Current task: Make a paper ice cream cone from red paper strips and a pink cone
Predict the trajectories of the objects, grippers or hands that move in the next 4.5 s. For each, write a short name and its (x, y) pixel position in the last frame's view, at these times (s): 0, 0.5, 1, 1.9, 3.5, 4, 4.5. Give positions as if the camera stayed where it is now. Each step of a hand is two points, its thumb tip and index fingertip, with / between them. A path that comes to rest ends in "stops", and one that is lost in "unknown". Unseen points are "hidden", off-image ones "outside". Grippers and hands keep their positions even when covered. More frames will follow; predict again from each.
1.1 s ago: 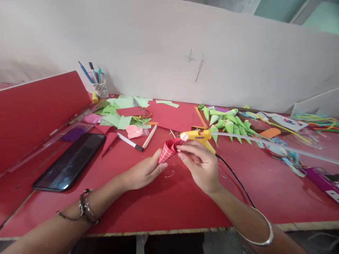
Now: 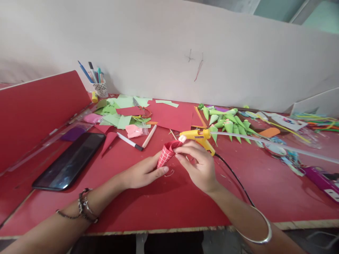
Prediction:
red paper cone with white grid pattern: (166, 153) (155, 140) (158, 141) (160, 141) (167, 149) (165, 147) (165, 145)
left hand: (167, 168)/(177, 156) (159, 145)/(160, 160) (163, 146)/(174, 148) (165, 150)/(160, 159) (167, 158)/(166, 158) (164, 156)/(162, 157) (161, 154)/(155, 151)
right hand: (178, 154)/(173, 153) (178, 157)/(173, 149) (166, 160)/(163, 154) (173, 154)/(171, 147) (178, 153)/(177, 152) (181, 149)/(179, 145) (178, 148)/(175, 146)

